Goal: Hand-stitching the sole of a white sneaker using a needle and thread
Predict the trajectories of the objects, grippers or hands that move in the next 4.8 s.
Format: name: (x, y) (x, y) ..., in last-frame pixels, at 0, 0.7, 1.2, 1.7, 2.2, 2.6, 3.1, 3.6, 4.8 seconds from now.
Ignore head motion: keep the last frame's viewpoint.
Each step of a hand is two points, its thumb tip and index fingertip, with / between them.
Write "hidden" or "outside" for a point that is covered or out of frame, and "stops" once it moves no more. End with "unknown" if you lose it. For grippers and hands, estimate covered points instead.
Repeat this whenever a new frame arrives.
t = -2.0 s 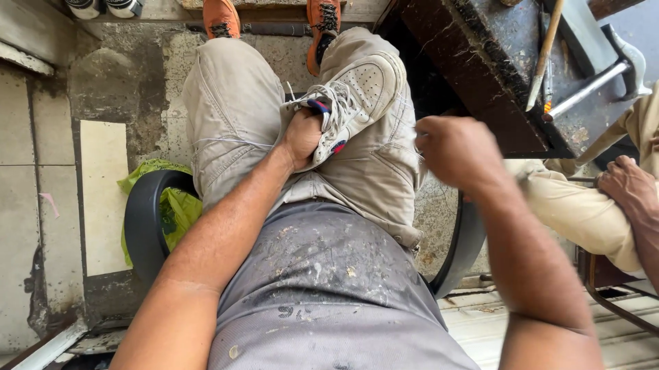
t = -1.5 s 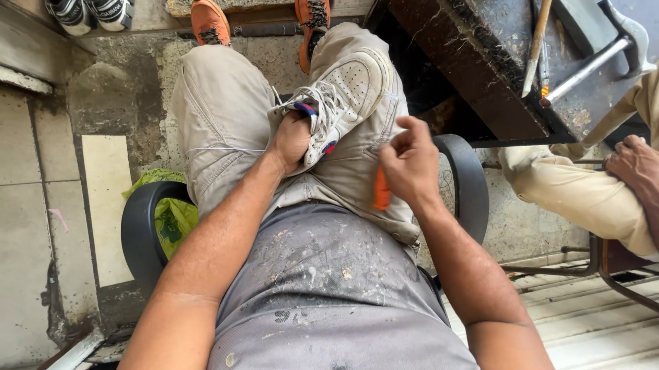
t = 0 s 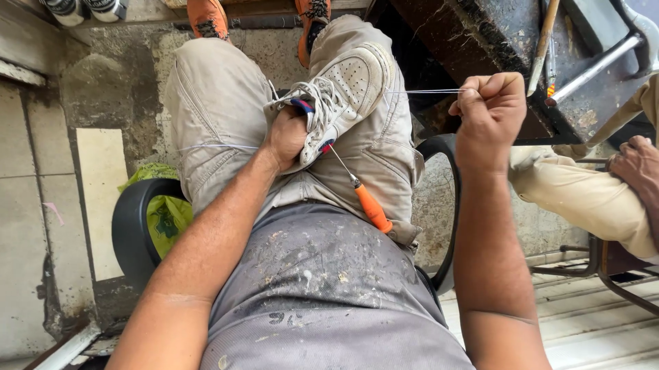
orange-handled stitching awl: (366, 199) (366, 199) (366, 199) (366, 199) (366, 199) (366, 199) (366, 199) (366, 199) (427, 169)
white thread: (422, 91) (432, 120) (458, 109) (460, 102) (272, 158) (491, 78) (263, 150) (232, 173) (396, 113)
left hand: (321, 117)/(330, 108) (320, 118)/(329, 107) (310, 112)/(321, 102) (296, 122)/(309, 117) (253, 185)/(256, 171) (144, 140)/(98, 101) (246, 167)/(247, 186) (152, 182)/(150, 216) (373, 122)/(371, 51)
right hand: (466, 87)/(487, 93) (452, 159)/(457, 146) (568, 166)/(564, 144) (508, 123)/(510, 136) (378, 97)/(384, 111) (579, 88)/(564, 88) (351, 87)/(392, 77) (351, 94)/(396, 93) (426, 178)/(427, 156)

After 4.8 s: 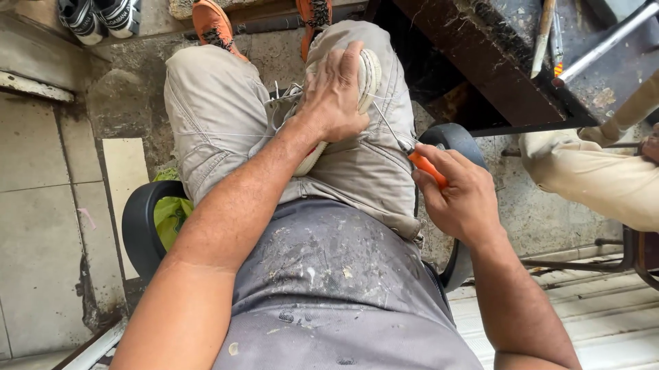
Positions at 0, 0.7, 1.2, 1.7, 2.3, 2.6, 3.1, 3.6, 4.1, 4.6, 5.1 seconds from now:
white sneaker: (335, 108) (336, 106) (336, 121) (331, 128) stops
orange-handled stitching awl: (418, 160) (416, 145) (418, 130) (405, 125) (411, 128) (387, 116) (414, 129) (408, 130) (413, 133) stops
left hand: (367, 116)/(360, 44) (363, 115)/(362, 46) (371, 114)/(372, 54) (370, 118)/(374, 62) (367, 111)/(366, 62) stops
right hand: (417, 170)/(417, 147) (427, 153)/(415, 132) (434, 147)/(419, 126) (428, 148)/(409, 125) (423, 148)/(389, 123) (401, 130)/(384, 118) (399, 144)/(402, 100) (427, 152)/(413, 135) (425, 158)/(407, 134) (416, 143)/(409, 135) (417, 139)/(410, 133)

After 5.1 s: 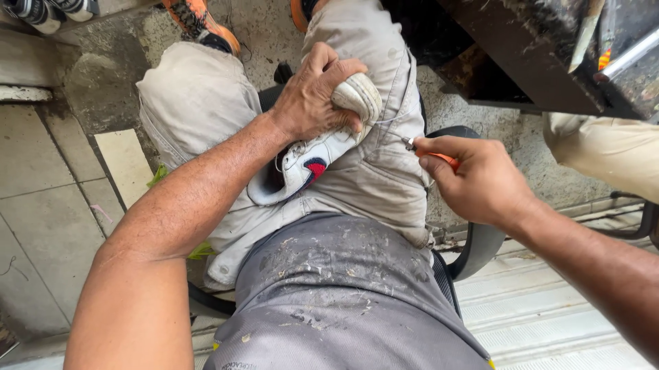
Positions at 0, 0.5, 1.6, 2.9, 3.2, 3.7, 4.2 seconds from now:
white sneaker: (324, 138) (325, 137) (341, 133) (341, 126) (327, 135) (329, 121) (324, 105)
orange-handled stitching awl: (424, 152) (412, 148) (450, 183) (410, 161) (388, 135) (409, 128) (431, 122)
white thread: (391, 120) (391, 120) (193, 174) (222, 183) (200, 185) (200, 196) hidden
left hand: (362, 132)/(365, 69) (363, 134)/(365, 69) (318, 168)/(323, 148) (326, 131)/(324, 129) (340, 130)/(333, 126) (343, 117)/(339, 106) (311, 115)/(324, 97)
right hand: (424, 158)/(417, 146) (417, 158)/(410, 150) (449, 197)/(443, 177) (404, 166)/(394, 150) (395, 158)/(392, 134) (382, 119)/(418, 119) outside

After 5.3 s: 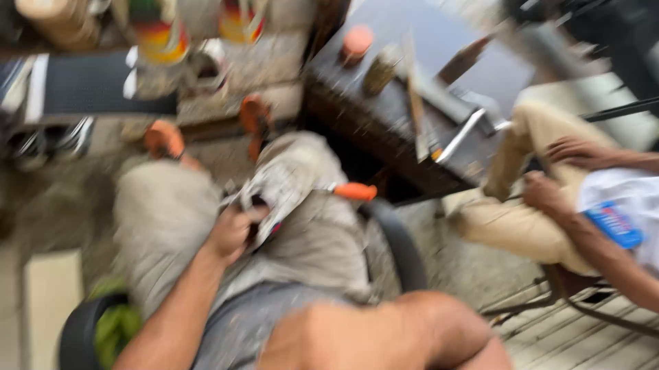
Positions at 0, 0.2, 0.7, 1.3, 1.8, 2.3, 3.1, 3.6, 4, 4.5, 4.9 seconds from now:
white sneaker: (278, 195) (259, 199) (250, 198) (258, 202) (264, 191) (266, 189) (261, 190) (266, 194) (256, 191) (259, 186) (262, 185)
orange-handled stitching awl: (350, 191) (350, 191) (350, 191) (350, 191) (333, 185) (348, 181) (371, 173) (405, 179) (434, 184) (301, 261) (312, 279)
white thread: hidden hidden (239, 198) (215, 218) (156, 250) (174, 244) (173, 246) (175, 245) (349, 179) (180, 246) (179, 243)
left hand: (274, 205)/(274, 194) (256, 199)/(266, 197) (219, 218)/(223, 206) (139, 242)/(113, 223) (247, 227)/(251, 211) (253, 177)/(273, 172) (254, 203)/(251, 198) (258, 202)/(259, 194) (249, 199)/(249, 191) (257, 211)/(255, 203) (258, 211)/(257, 204)
right hand: (292, 248)/(304, 253) (259, 242)/(256, 209) (279, 200)/(271, 177) (281, 180)/(284, 177) (315, 194)/(318, 177) (317, 181)/(324, 182) (298, 184)/(332, 175) (331, 191)/(325, 187) (385, 184)/(374, 190) (297, 273)/(299, 250) (300, 279)/(305, 263)

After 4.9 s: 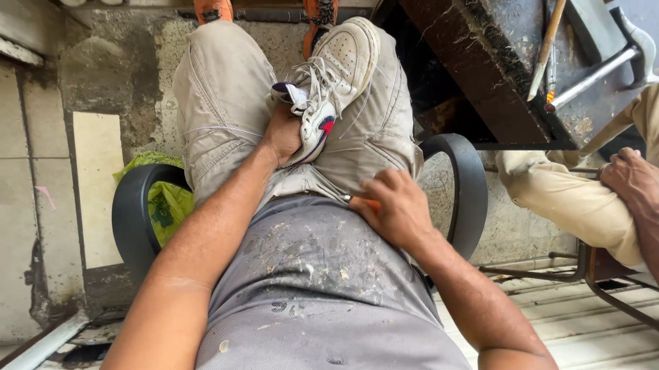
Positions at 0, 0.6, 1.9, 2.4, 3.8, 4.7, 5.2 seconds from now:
white sneaker: (329, 87) (328, 88) (329, 95) (326, 97) (331, 101) stops
orange-handled stitching awl: (362, 203) (373, 205) (373, 205) (373, 205) (418, 185) (422, 142) (423, 126)
white thread: (227, 129) (388, 85) (457, 76) (485, 93) (393, 91) stops
left hand: (317, 117)/(316, 108) (313, 121)/(313, 115) (106, 152)/(70, 126) (274, 152)/(261, 162) (366, 95)/(360, 23) stops
right hand: (353, 201)/(362, 187) (430, 93)/(453, 82) (553, 90)/(551, 89) (350, 84)/(389, 70) (408, 204)/(407, 173) (420, 153)/(420, 132) (431, 138)/(423, 116)

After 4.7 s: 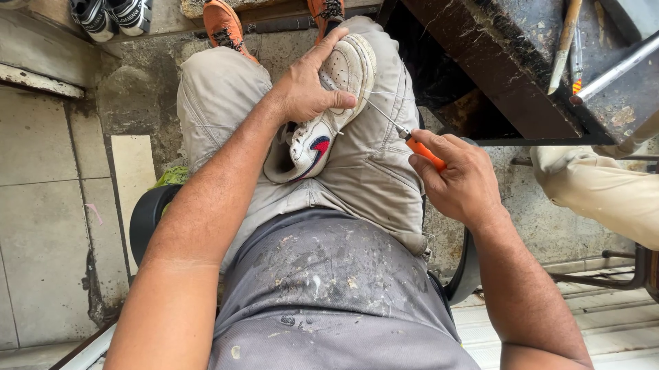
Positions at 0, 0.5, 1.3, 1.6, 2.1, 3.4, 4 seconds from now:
orange-handled stitching awl: (417, 146) (415, 129) (411, 123) (411, 121) (403, 116) (412, 115) (414, 125)
left hand: (352, 104)/(346, 28) (357, 104)/(348, 30) (363, 108)/(356, 42) (363, 106)/(360, 46) (360, 98)/(354, 45) stops
right hand: (414, 157)/(414, 135) (424, 141)/(415, 118) (428, 144)/(415, 122) (432, 136)/(415, 122) (422, 130)/(406, 116) (420, 132)/(398, 111) (410, 131)/(403, 121)

